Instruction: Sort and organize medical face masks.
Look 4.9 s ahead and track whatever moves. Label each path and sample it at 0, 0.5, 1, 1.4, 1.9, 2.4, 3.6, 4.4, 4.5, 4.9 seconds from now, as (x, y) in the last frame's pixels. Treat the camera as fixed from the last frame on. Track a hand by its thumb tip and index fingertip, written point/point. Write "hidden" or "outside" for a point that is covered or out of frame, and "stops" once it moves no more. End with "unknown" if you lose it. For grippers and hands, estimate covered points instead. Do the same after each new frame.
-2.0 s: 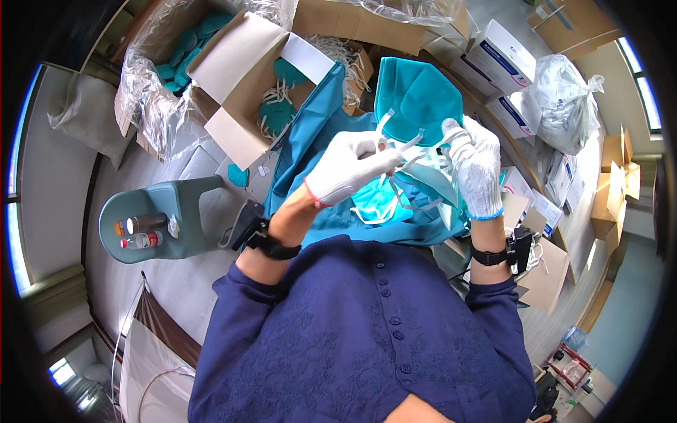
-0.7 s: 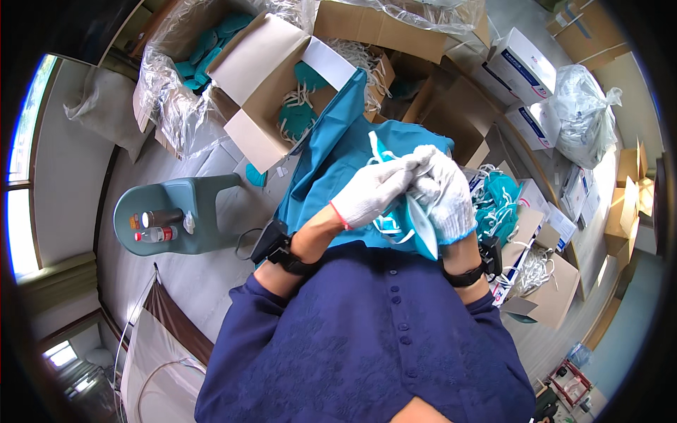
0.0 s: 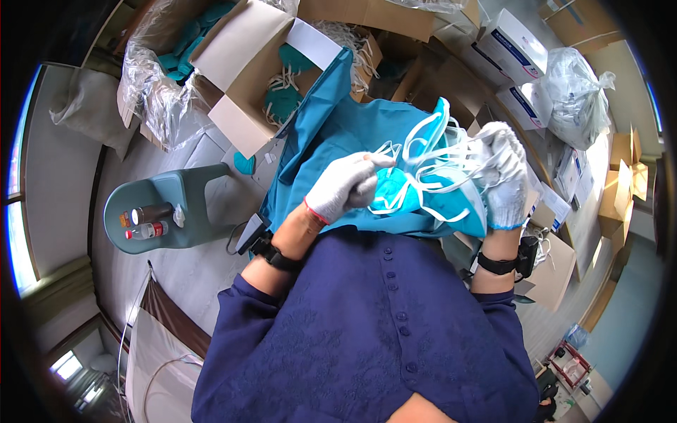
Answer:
bunch of teal face masks: (455, 199) (476, 204) (448, 194) (455, 189) (453, 205) (465, 201) (450, 176) (411, 136) (424, 132) (421, 218)
teal face mask: (426, 137) (460, 164) (438, 167) hidden hidden hidden hidden hidden hidden hidden
teal face mask: (394, 192) (392, 191) (411, 109) (442, 129) (454, 134) (458, 131) (411, 106) (386, 131) (398, 132) (373, 142)
left hand: (373, 168)/(388, 169) (387, 166)/(373, 169) (392, 125)/(387, 140) (411, 155)/(404, 151) (367, 104)/(373, 108) (414, 139)/(406, 123) (354, 102)/(369, 130) (390, 171)/(385, 187) (390, 171)/(385, 188) (415, 169)/(401, 189)
right hand: (498, 132)/(484, 134) (510, 161)/(497, 166) (454, 171)/(455, 159) (450, 158)/(462, 159) (462, 161)/(470, 171) (473, 158)/(477, 156) (452, 141)/(453, 131) (383, 171)/(384, 163) (401, 155)/(399, 145) (428, 156)/(422, 147)

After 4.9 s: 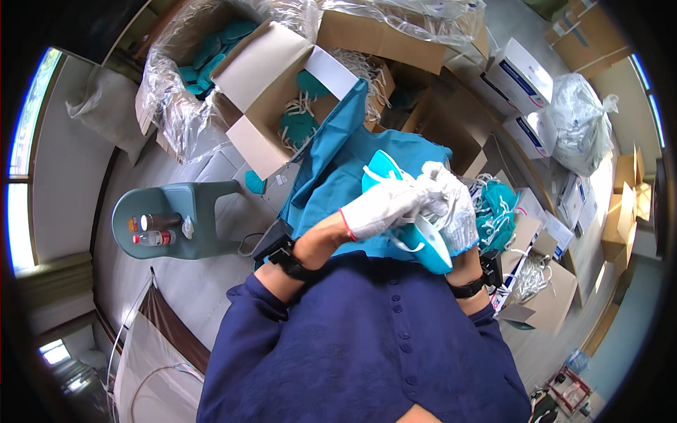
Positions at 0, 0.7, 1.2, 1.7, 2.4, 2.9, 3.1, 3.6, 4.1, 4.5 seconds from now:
bunch of teal face masks: (425, 245) (453, 191) (454, 234) (428, 232) (385, 215) (393, 214) (393, 214) (393, 214) (390, 209) (372, 226)
teal face mask: (383, 171) (418, 160) (433, 178) (410, 187) (353, 181) stops
stack of teal face masks: (298, 127) (298, 127) (298, 127) (298, 127) (298, 127) (310, 130) (311, 124) (308, 83) (299, 93) (284, 93)
left hand: (421, 198)/(407, 217) (367, 241)/(363, 259) (372, 187)/(370, 192) (375, 110)/(377, 115) (304, 116)/(283, 110) (313, 134)/(289, 132) (306, 126)/(302, 129) (323, 102)/(323, 90) (319, 105)/(318, 95) (277, 108)/(269, 92)
right hand: (434, 186)/(429, 178) (470, 140)/(466, 135) (473, 192)/(477, 182) (445, 192)/(449, 193) (404, 267)/(376, 238) (403, 241)/(397, 221) (403, 240)/(397, 222) (402, 233)/(398, 219) (416, 214)/(425, 181) (378, 230)/(379, 208)

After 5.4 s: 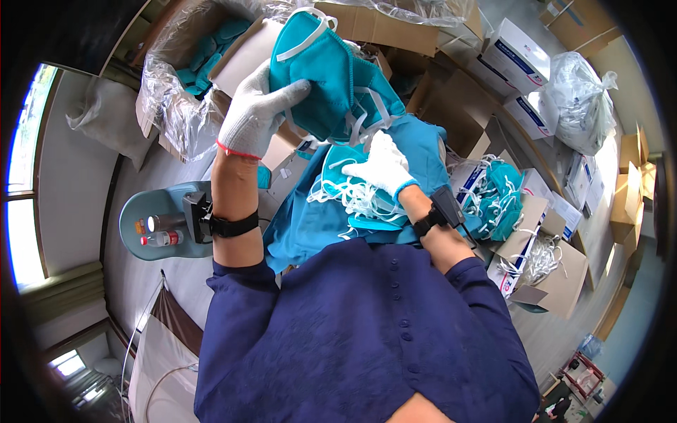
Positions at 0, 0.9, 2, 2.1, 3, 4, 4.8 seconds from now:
bunch of teal face masks: (365, 201) (376, 204) (411, 198) stops
stack of teal face masks: (319, 79) (298, 86) (349, 177) (344, 172) (358, 179) stops
teal face mask: hidden hidden hidden (339, 162) (438, 63) (429, 61) (427, 70)
left hand: (306, 82)/(306, 57) (275, 89)/(282, 71) (328, 170)/(323, 161) (322, 162)/(322, 157) (338, 133)/(336, 126) (402, 120)/(403, 112) (405, 117)/(410, 124)
right hand: (354, 161)/(371, 143) (397, 196)/(406, 183) (387, 178)/(388, 172) (385, 178)/(386, 173) (463, 78)/(471, 68) (454, 62)/(456, 64) (450, 72)/(453, 81)

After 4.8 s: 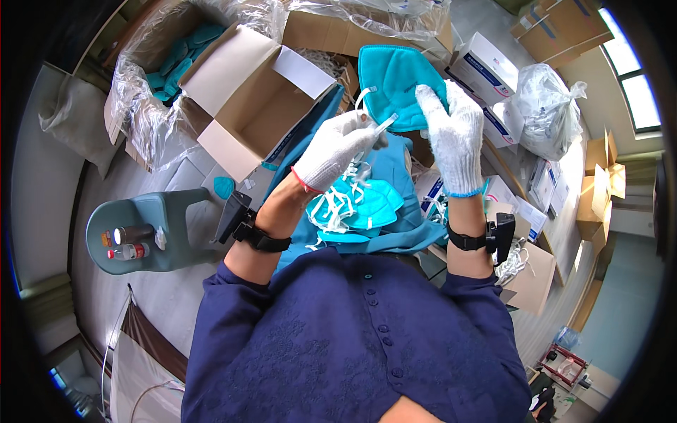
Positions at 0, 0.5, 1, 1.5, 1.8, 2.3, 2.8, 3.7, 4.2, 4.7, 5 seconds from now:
teal face mask: (400, 87) (409, 117) (395, 133) (385, 152) (379, 162) (391, 181) (393, 185) (412, 178) (425, 174) (424, 163) (420, 185)
teal face mask: hidden hidden hidden hidden hidden hidden hidden (371, 159) (394, 111) (408, 99) (398, 130)
left hand: (376, 132)/(381, 138) (288, 111)/(303, 141) (367, 137)/(372, 168) (392, 152)/(387, 168) (376, 172)/(370, 191) (362, 206)/(354, 218) (359, 189)/(372, 194) (335, 144)/(335, 139) (371, 139)/(360, 142) (372, 163)/(371, 173) (304, 116)/(314, 148)
right hand: (423, 89)/(424, 97) (421, 122)/(424, 129) (370, 140)/(366, 149) (398, 116)/(408, 132) (393, 118)/(395, 121) (400, 123)/(412, 137) (437, 146)/(423, 176) (399, 166)/(399, 154) (422, 118)/(423, 131) (433, 106)/(434, 118) (415, 138)/(418, 143)

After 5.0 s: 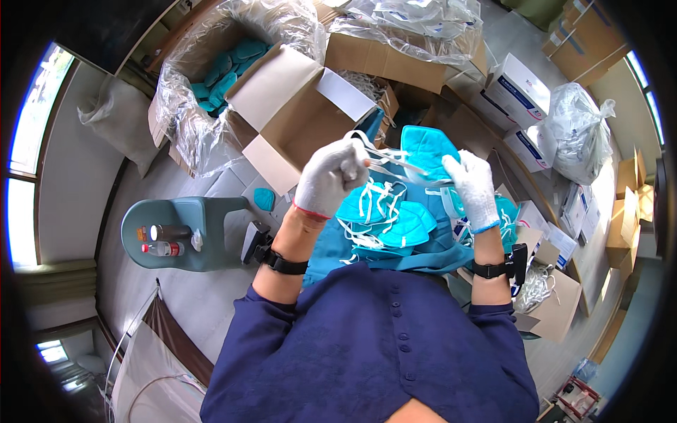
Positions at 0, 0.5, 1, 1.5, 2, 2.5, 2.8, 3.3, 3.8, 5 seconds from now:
teal face mask: (450, 206) (440, 188) (429, 171) (419, 155) (462, 167) (440, 191) (434, 149) (431, 172) (431, 170) hidden
teal face mask: (428, 153) (445, 170) (381, 162) (404, 173) (449, 218) (454, 209) hidden hidden hidden hidden
teal face mask: hidden hidden hidden hidden hidden (359, 195) (402, 180) (408, 103) (411, 94) (383, 154)
left hand: (341, 139)/(350, 168) (394, 178)/(392, 191) (396, 181)/(391, 199) (382, 246)/(375, 260) (364, 229)/(378, 232) (346, 202)/(338, 204) (359, 182)/(355, 170) (388, 144)/(386, 141) (384, 153)/(390, 172) (390, 182)/(390, 197)
right hand: (445, 161)/(449, 166) (394, 177)/(382, 151) (415, 150)/(407, 152) (457, 133)/(455, 129) (498, 148)/(486, 145) (459, 182)/(458, 175) (435, 186)/(439, 153) (429, 117)/(422, 119) (434, 98)/(426, 104) (406, 145)/(399, 144)

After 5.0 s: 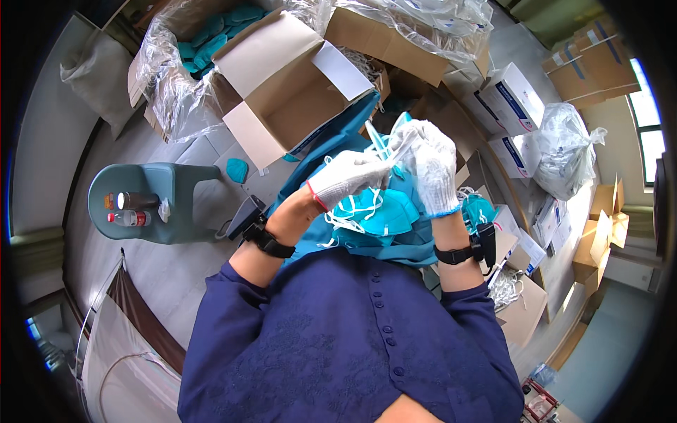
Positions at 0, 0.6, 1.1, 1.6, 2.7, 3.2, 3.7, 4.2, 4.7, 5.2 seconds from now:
teal face mask: (381, 140) (387, 136) (423, 169) (439, 173) (448, 164) (417, 204) (389, 224) (418, 207) hidden hidden
teal face mask: hidden hidden (433, 129) (453, 130) (464, 140) (414, 161) (402, 174) (352, 128) (363, 132) (378, 149)
left hand: (385, 170)/(381, 186) (387, 206)/(388, 213) (375, 248)/(356, 261) (394, 221)/(379, 232) (400, 95)/(396, 106) (390, 134)/(404, 147) (396, 187)/(399, 186) (339, 130)/(343, 129) (349, 140)/(347, 131) (383, 177)/(384, 162)
right hand: (407, 135)/(400, 132) (426, 120)/(420, 120) (440, 140)/(450, 138) (471, 131)/(468, 130) (508, 141)/(496, 136) (488, 176)/(458, 184) (437, 194)/(413, 204) (377, 260)/(366, 236) (400, 261)/(412, 241) (394, 176)/(394, 170)

